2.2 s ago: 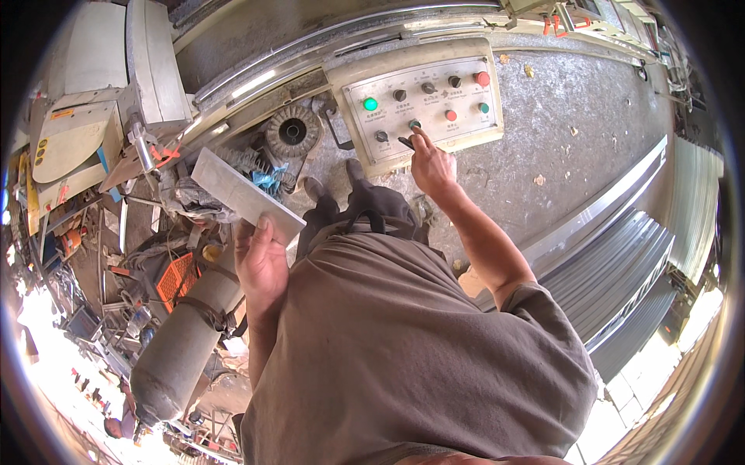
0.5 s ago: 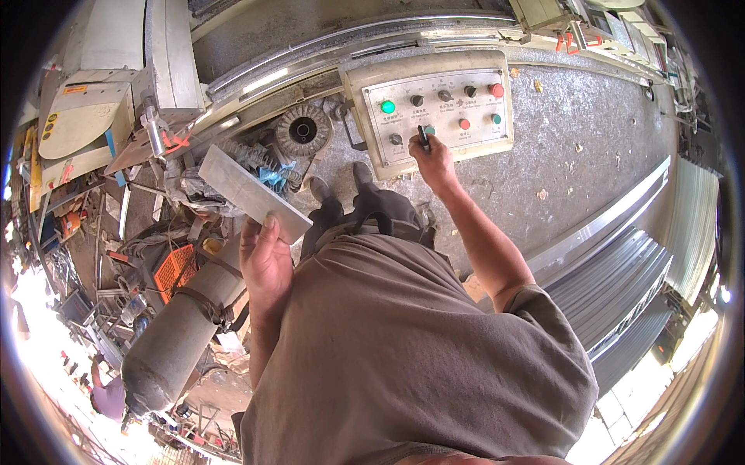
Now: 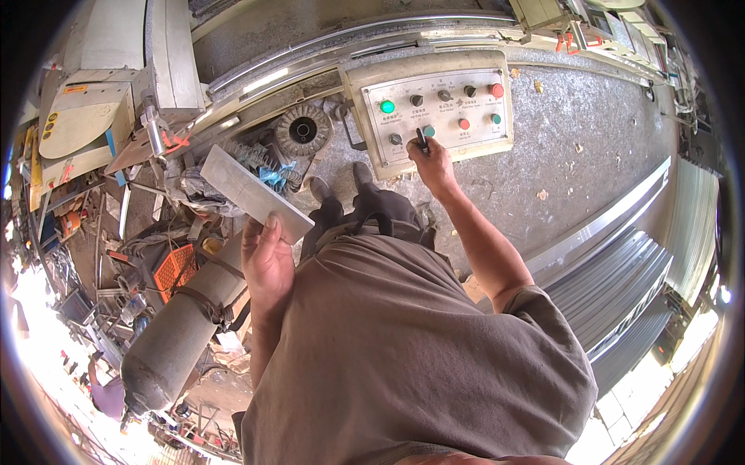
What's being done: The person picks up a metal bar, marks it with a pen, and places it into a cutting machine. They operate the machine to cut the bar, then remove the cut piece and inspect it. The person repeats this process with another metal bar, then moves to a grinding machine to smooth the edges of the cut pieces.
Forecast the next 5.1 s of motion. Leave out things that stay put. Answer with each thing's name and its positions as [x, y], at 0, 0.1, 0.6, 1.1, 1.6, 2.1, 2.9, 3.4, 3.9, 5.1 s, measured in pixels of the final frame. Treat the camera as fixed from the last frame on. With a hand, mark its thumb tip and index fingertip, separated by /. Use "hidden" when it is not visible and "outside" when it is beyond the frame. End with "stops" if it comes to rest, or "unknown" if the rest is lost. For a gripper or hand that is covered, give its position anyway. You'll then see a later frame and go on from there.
flat metal bar: [255, 194] [255, 194] [256, 193] [242, 180] [202, 176] [153, 136] [145, 80] [148, 78] [146, 80] [141, 82]
black marker pen: [423, 141] [422, 142] [402, 156] [327, 179] [271, 164] [212, 118] [169, 50] [164, 51] [160, 51] [152, 64]
left hand: [270, 226]/[266, 204] [268, 225]/[265, 204] [274, 223]/[267, 198] [267, 202]/[270, 192] [221, 185]/[227, 173] [160, 141]/[168, 133] [151, 85]/[163, 83] [163, 73]/[165, 71] [152, 79]/[149, 76] [181, 98]/[178, 92]
right hand: [410, 146]/[413, 148] [409, 147]/[413, 148] [386, 159]/[391, 168] [303, 203]/[301, 194] [251, 180]/[255, 186] [197, 136]/[198, 141] [159, 66]/[168, 70] [160, 66]/[169, 64] [157, 71]/[167, 65] [153, 76]/[155, 59]

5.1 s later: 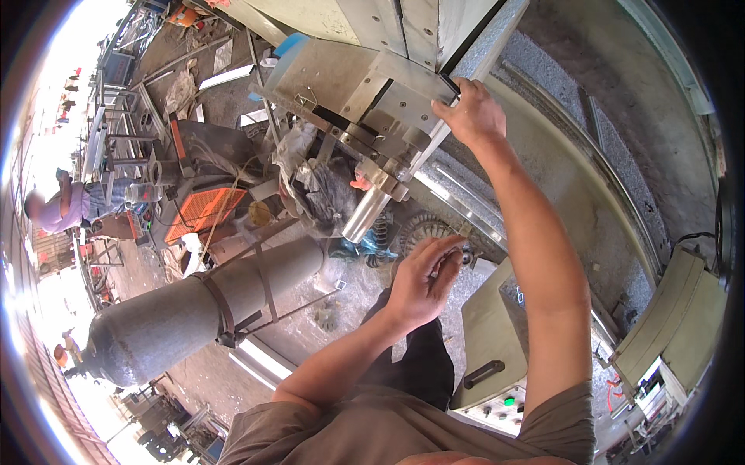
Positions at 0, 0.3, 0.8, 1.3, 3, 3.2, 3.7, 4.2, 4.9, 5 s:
black marker pen: [451, 84] [446, 83] [454, 83] [469, 106] [466, 112] [465, 113] [459, 117] [458, 96] [453, 96] [453, 94]
left hand: [456, 257]/[461, 241] [464, 274]/[468, 253] [463, 280]/[468, 261] [436, 261]/[446, 244] [374, 66]/[364, 61] [374, 64]/[366, 59] [374, 69]/[363, 59] [376, 75]/[373, 63] [377, 75]/[368, 61] [377, 74]/[367, 59]
right hand: [436, 103]/[456, 81] [433, 102]/[455, 82] [442, 98]/[458, 86] [458, 110]/[461, 100] [446, 121]/[453, 102] [445, 119]/[452, 103] [437, 121]/[444, 101] [436, 108]/[451, 85] stops

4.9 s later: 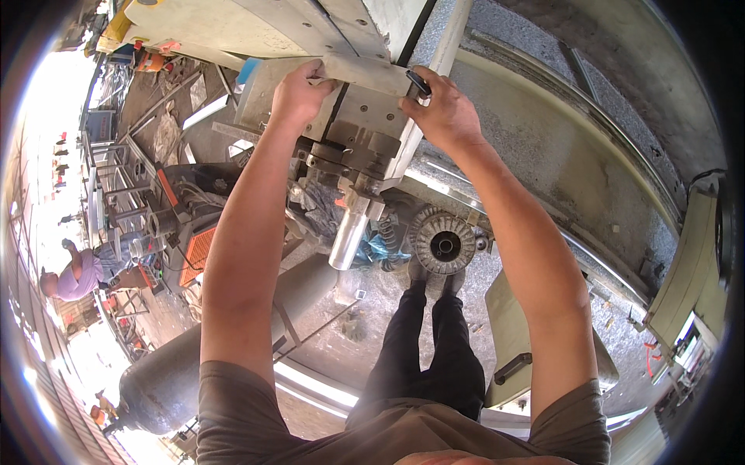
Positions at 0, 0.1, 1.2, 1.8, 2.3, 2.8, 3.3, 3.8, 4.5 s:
black marker pen: [419, 84] [417, 81] [413, 80] [415, 79] [412, 78] [425, 75] [429, 75] [442, 90] [445, 99]
left hand: [334, 82]/[321, 70] [333, 81]/[320, 67] [334, 84]/[318, 65] [324, 86]/[313, 63] [397, 111]/[391, 88] [400, 112]/[387, 87] [400, 109]/[385, 89] [329, 75]/[299, 53] [328, 90]/[318, 82]
right hand: [401, 101]/[417, 71] [401, 100]/[416, 70] [405, 98]/[418, 69] [407, 98]/[419, 69] [406, 97]/[417, 69] [410, 101]/[422, 74] [411, 99]/[421, 77] [431, 102]/[431, 84] [424, 99]/[423, 83]

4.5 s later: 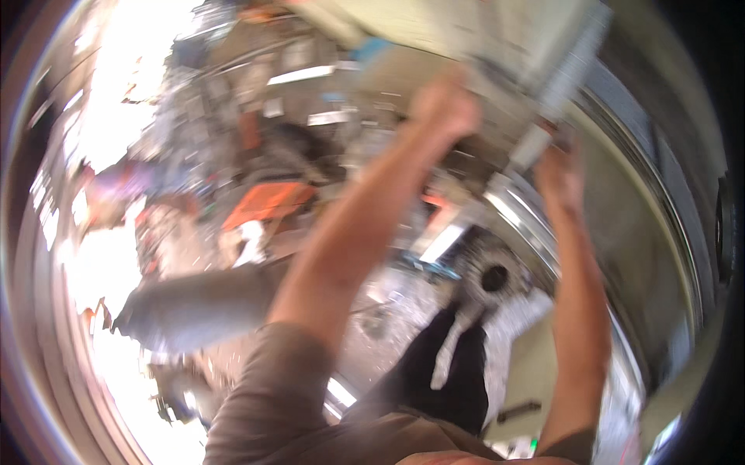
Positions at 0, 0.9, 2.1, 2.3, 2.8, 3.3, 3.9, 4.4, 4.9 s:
flat metal bar: [503, 84] [515, 97] stops
black marker pen: [561, 143] [572, 138] [576, 139] [581, 143] [594, 248] [414, 392] [424, 404] [420, 395] outside
left hand: [467, 92]/[456, 80] [479, 93]/[476, 64] [481, 92]/[471, 62] [470, 91]/[460, 59] [408, 289]/[396, 274] [443, 420]/[456, 407] [442, 419]/[458, 413] [442, 413]/[456, 404] [434, 431]/[446, 414]
right hand: [545, 136]/[546, 121] [556, 146]/[552, 121] [557, 148]/[554, 124] [560, 142]/[560, 125] [576, 241]/[568, 235] [401, 397]/[411, 384] [407, 409]/[425, 397] [401, 395]/[411, 387] outside/[547, 464]

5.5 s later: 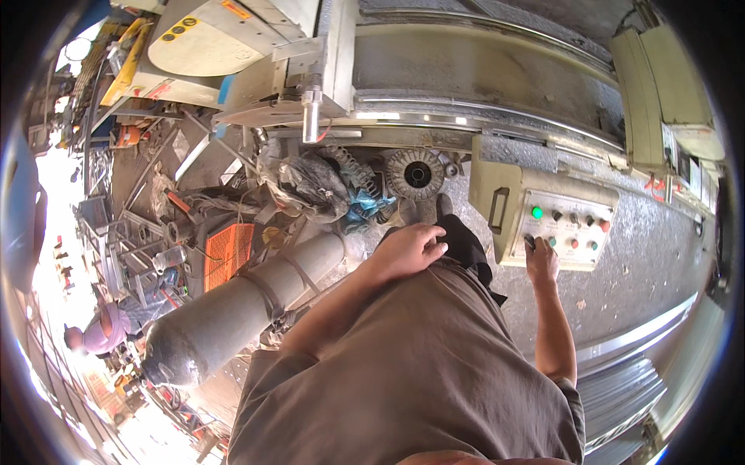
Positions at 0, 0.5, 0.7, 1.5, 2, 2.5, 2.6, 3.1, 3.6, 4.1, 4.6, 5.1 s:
black marker pen: [531, 243] [529, 243] [530, 246] [530, 246] [528, 247] [459, 216] [443, 205] [416, 200] [400, 228] [369, 297] [371, 284] [375, 270]
left hand: [443, 248]/[441, 233] [361, 113]/[349, 104] [397, 101]/[380, 91] [435, 189]/[427, 180] [425, 222]/[418, 215] [374, 255]/[370, 257] [373, 262]/[373, 265] [399, 285]/[401, 287] [392, 297]/[392, 297] [373, 338]/[377, 335] [369, 322]/[373, 320] [373, 308]/[374, 304]
right hand: [526, 243]/[535, 245] [529, 246]/[534, 245] [529, 248]/[534, 247] [529, 249]/[534, 247] [536, 248]/[534, 244] [454, 224]/[461, 215] [442, 216]/[447, 204] [417, 212]/[416, 198] [400, 243]/[402, 224] [369, 307]/[374, 295] [369, 296]/[375, 283] [375, 281]/[378, 267]

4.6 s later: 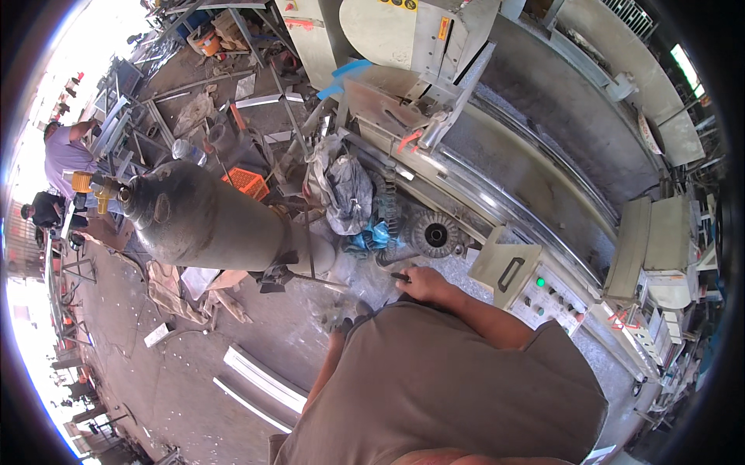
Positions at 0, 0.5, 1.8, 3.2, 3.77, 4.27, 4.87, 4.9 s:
black marker pen: [400, 277] [411, 266] [415, 273] [410, 267] [411, 267] [407, 272] [461, 164] [464, 155]
left hand: [346, 327]/[347, 329] [353, 317]/[353, 316] [362, 326]/[358, 326] [360, 322]/[358, 324] [360, 322]/[359, 324] [357, 322]/[355, 324] [352, 340]/[348, 342] [354, 340]/[349, 343]
right hand: [397, 285]/[402, 279] [410, 274]/[413, 267] [411, 281]/[416, 274] [404, 275]/[411, 269] [407, 275]/[412, 269] [404, 280]/[410, 274] [449, 168]/[452, 174] [455, 153]/[458, 161]

